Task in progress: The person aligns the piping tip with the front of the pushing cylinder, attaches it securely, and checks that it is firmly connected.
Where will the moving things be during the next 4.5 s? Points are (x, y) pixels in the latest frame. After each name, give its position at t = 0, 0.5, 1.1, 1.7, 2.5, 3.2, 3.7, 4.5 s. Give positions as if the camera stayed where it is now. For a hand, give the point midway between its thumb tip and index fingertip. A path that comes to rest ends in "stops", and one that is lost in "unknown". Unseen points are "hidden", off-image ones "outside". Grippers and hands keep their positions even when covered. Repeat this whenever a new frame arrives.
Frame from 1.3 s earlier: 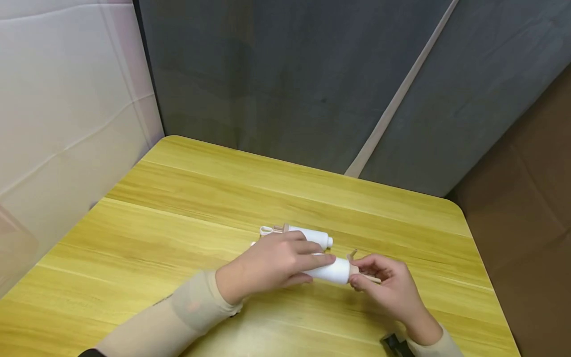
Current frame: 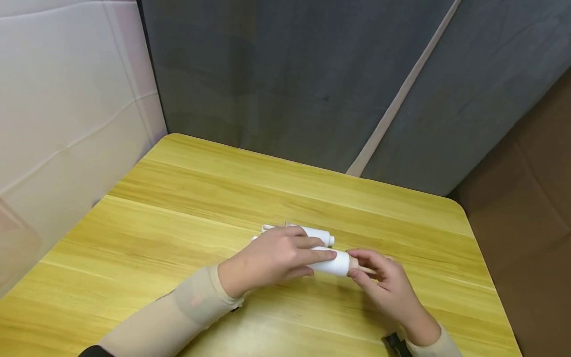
right hand: (336, 261) (338, 263) (339, 277) (340, 264) (339, 266) (337, 272) (337, 279) (341, 283)

